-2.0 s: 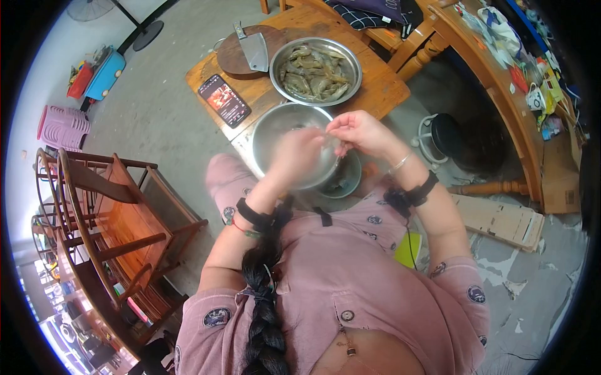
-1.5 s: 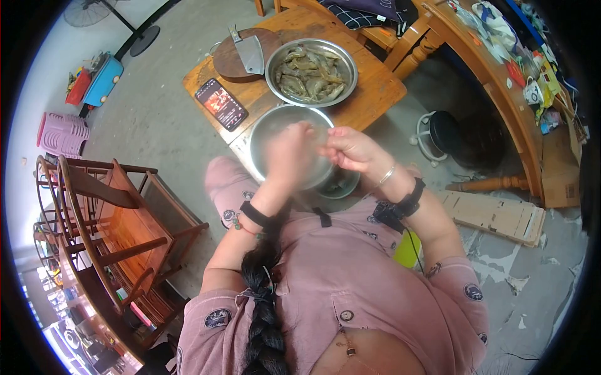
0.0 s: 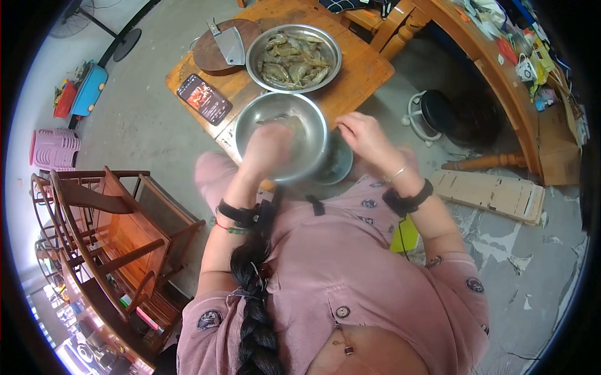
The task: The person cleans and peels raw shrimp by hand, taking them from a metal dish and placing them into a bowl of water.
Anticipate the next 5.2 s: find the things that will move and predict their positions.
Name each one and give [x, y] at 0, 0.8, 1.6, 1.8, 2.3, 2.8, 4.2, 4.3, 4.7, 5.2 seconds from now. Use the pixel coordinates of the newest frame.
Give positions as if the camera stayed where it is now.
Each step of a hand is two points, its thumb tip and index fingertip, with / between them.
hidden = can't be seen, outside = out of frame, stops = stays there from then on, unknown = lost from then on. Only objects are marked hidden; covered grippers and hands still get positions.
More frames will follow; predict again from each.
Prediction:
raw grey shrimp: [292, 134] [297, 130] [297, 131] [297, 131] [300, 132] [295, 128] [300, 124] [302, 125] [314, 131] [321, 130]
left hand: [288, 130]/[290, 138] [299, 135]/[298, 145] [298, 131]/[296, 142] [298, 131]/[298, 141] [299, 133]/[299, 143] [293, 126]/[298, 138] [291, 123]/[298, 129] [293, 123]/[300, 128] [303, 129]/[306, 127] [305, 129]/[304, 125]
right hand: [344, 127]/[338, 121] [304, 138]/[304, 130] [302, 138]/[307, 134] [303, 136]/[307, 132] [305, 136]/[309, 135] [301, 133]/[301, 130] [303, 119]/[299, 115] [306, 118]/[301, 117] [310, 115]/[307, 120] [319, 116]/[312, 119]

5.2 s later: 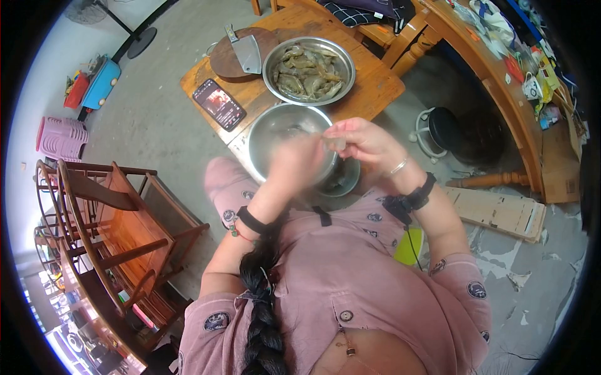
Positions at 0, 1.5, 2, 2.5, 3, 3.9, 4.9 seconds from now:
raw grey shrimp: [334, 143] [316, 121] [316, 122] [326, 121] [327, 124] [339, 152] [326, 148]
left hand: [320, 142]/[319, 138] [307, 124]/[306, 117] [312, 125]/[310, 116] [307, 125]/[306, 119] [307, 125]/[308, 120] [314, 139]/[321, 144] [315, 143]/[322, 145]
right hand: [333, 130]/[326, 132] [319, 124]/[313, 106] [323, 116]/[317, 114] [322, 124]/[317, 113] [329, 128]/[319, 115] [344, 152]/[330, 141] [339, 150]/[329, 142]

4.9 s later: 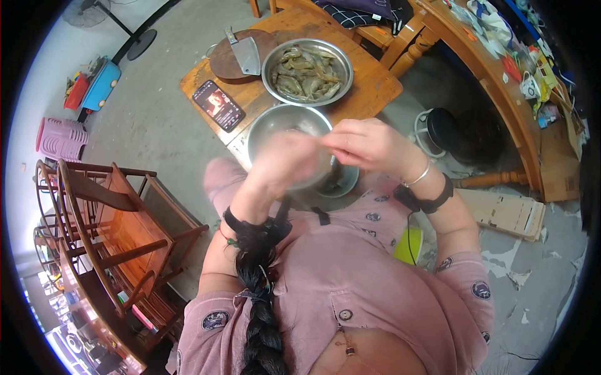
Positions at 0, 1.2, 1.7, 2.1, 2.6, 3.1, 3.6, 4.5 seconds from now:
raw grey shrimp: [324, 146] [308, 128] [308, 134] [310, 138] [313, 148] [329, 146] [309, 142] hidden
left hand: [313, 142]/[320, 144] [301, 127]/[306, 131] [299, 134]/[305, 136] [302, 136]/[307, 140] [309, 142]/[311, 147] [323, 150]/[324, 152] [297, 141]/[297, 141] [292, 136]/[289, 130]
right hand: [337, 148]/[326, 140] [359, 143]/[363, 141] [364, 157]/[354, 152] [358, 154]/[349, 143] [353, 155]/[349, 149] [333, 152]/[329, 139] [314, 144]/[316, 142] [315, 59]/[318, 54]

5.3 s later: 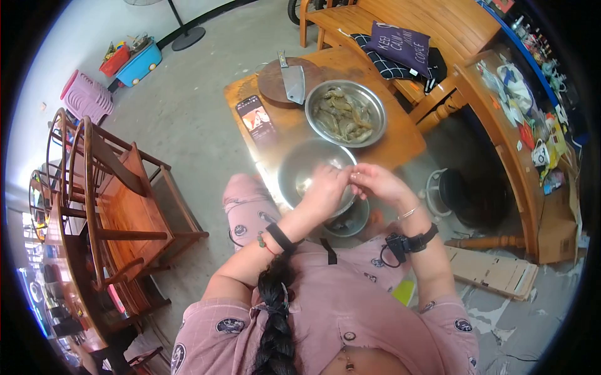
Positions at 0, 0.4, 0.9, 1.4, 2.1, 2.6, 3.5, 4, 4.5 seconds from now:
raw grey shrimp: [351, 178] [341, 181] [356, 185] [359, 182] [342, 179] [342, 186] [350, 172] [346, 174] [342, 182]
left hand: [346, 181]/[352, 163] [338, 182]/[338, 174] [349, 187]/[349, 180] [353, 176]/[348, 179] [342, 178]/[339, 182] [344, 175]/[342, 184] [343, 175]/[344, 175] [350, 173]/[344, 169] [349, 165]/[349, 171]
right hand: [351, 172]/[345, 176] [348, 185]/[347, 175] [359, 189]/[359, 179] [361, 192]/[365, 189] [344, 186]/[350, 179] [347, 184]/[353, 178] [358, 176]/[366, 173] [346, 182]/[355, 174] [347, 175]/[352, 170]

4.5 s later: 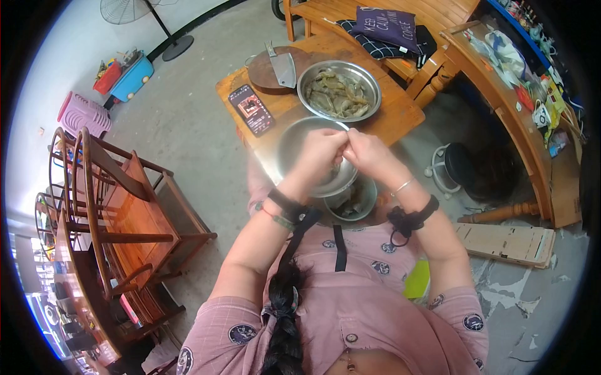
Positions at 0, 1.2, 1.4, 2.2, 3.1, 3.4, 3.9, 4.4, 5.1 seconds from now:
raw grey shrimp: [342, 153] [341, 149] [335, 157] [332, 157] [333, 158] [331, 157] [329, 158] [332, 159] [334, 153]
left hand: [346, 134]/[347, 140] [349, 150]/[347, 148] [335, 145]/[337, 132] [333, 149]/[334, 152] [329, 154]/[327, 163] [328, 155]/[329, 163] [324, 153]/[328, 161] [329, 155]/[331, 164] [333, 150]/[334, 154]
right hand: [345, 144]/[351, 139] [364, 162]/[369, 158] [375, 167]/[383, 163] [338, 157]/[334, 145] [334, 159]/[330, 152] [332, 156]/[333, 153] [332, 155]/[330, 150] [335, 155]/[333, 154] [335, 154]/[334, 149]

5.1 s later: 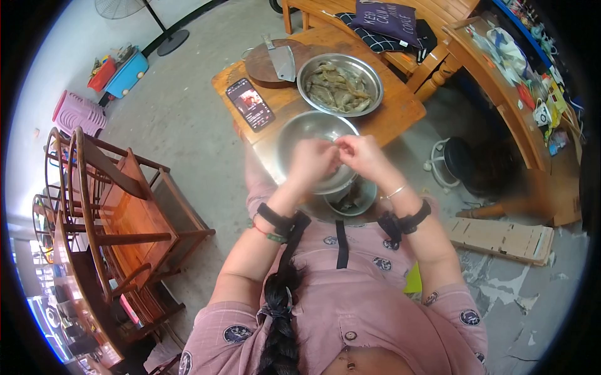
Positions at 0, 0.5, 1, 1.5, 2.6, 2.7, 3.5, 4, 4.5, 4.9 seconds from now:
raw grey shrimp: [337, 149] [338, 148] [337, 144] [339, 148] [350, 147] [350, 148] [337, 139] [331, 155] stops
left hand: [335, 146]/[336, 150] [335, 147]/[338, 147] [333, 141]/[335, 140] [336, 144]/[339, 144] [343, 147]/[344, 138] [343, 146]/[344, 137] [336, 133]/[333, 129] [323, 143]/[323, 145] [328, 153]/[327, 156] [329, 156]/[326, 162]
right hand: [337, 150]/[336, 145] [343, 144]/[339, 142] [340, 147]/[335, 135] [345, 143]/[337, 137] [352, 139]/[347, 143] [350, 143]/[345, 147] [378, 156]/[378, 161] [388, 162]/[389, 160] [339, 154]/[339, 150] [336, 159]/[339, 157]

